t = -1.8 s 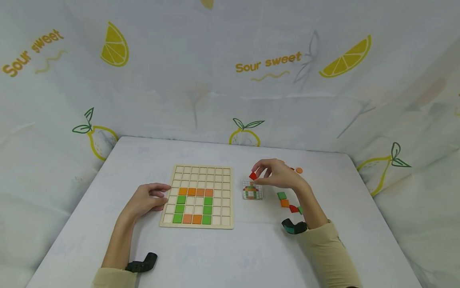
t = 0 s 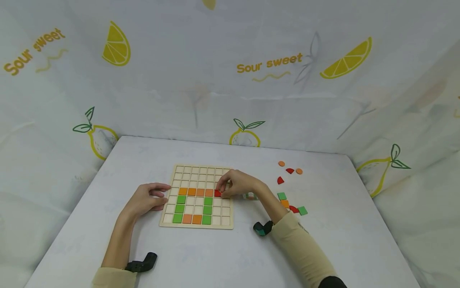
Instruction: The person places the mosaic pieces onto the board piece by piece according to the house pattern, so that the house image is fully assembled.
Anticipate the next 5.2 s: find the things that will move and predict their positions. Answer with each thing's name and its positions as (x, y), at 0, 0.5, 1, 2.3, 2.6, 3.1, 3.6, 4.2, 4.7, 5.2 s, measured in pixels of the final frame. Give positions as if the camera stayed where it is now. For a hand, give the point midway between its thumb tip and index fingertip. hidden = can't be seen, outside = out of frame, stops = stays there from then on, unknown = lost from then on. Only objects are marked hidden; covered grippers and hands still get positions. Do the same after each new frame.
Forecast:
red quarter-circle tile: (280, 181) (280, 181) (280, 181) (280, 181) (280, 181) (281, 181) (279, 181) (279, 180) (270, 175) (255, 170)
right hand: (224, 195) (225, 195) (238, 187) (286, 178) (287, 180) (287, 182) (287, 183) (287, 182) (278, 178) (263, 173)

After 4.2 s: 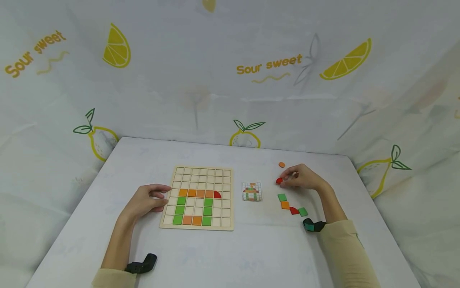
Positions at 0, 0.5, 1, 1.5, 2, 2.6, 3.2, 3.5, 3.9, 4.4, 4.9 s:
red quarter-circle tile: (279, 181) (270, 176) (255, 171) (228, 169) (202, 176) (180, 185) (174, 192) stops
right hand: (287, 183) (278, 179) (263, 174) (235, 171) (209, 179) (188, 188) (180, 193) (181, 192) (184, 186) (197, 178) (222, 165)

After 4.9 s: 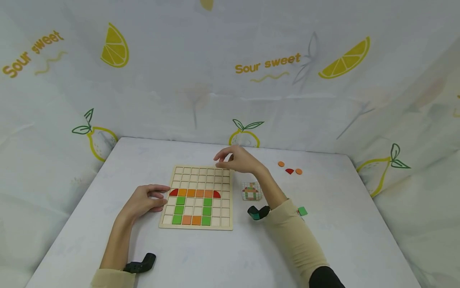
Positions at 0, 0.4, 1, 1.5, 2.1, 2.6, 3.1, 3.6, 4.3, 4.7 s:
red quarter-circle tile: (290, 171) (290, 171) (290, 171) (290, 171) (289, 171) (289, 170) (290, 170) (284, 165) (261, 163) (246, 162)
right hand: (221, 164) (244, 160) (277, 161) (294, 167) (294, 172) (295, 173) (295, 172) (289, 169) (266, 167) (251, 166)

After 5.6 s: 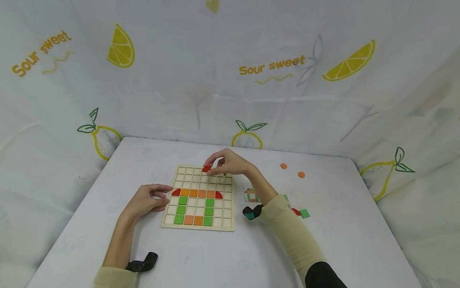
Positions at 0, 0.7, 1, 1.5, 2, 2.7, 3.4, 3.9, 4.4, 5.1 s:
red quarter-circle tile: (206, 169) (188, 182) (187, 183) stops
right hand: (211, 172) (191, 185) (190, 186) (191, 185) (192, 185) (208, 171) (240, 159) (262, 163) (287, 171) (294, 192)

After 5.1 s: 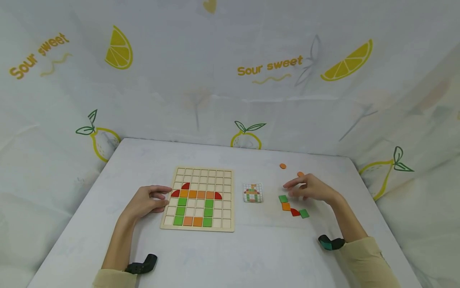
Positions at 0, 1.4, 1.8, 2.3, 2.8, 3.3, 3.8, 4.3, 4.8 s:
green square tile: (283, 198) (282, 198) (283, 198) (283, 199) (282, 194) (272, 181) (256, 173) (229, 172) (210, 173)
right hand: (293, 192) (290, 200) (290, 200) (291, 201) (291, 197) (280, 185) (263, 178) (237, 176) (216, 176)

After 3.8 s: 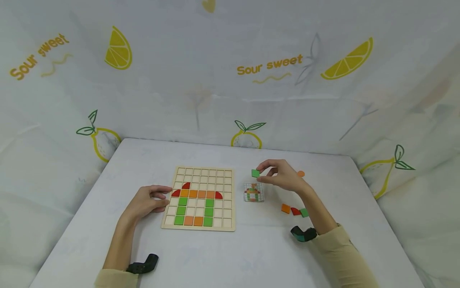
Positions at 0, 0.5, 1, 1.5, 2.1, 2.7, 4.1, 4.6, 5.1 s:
green square tile: (256, 173) (229, 172) (210, 172) (197, 179) (194, 185) stops
right hand: (263, 177) (237, 176) (217, 175) (204, 182) (200, 188) (201, 188) (238, 169) (269, 173) (294, 186)

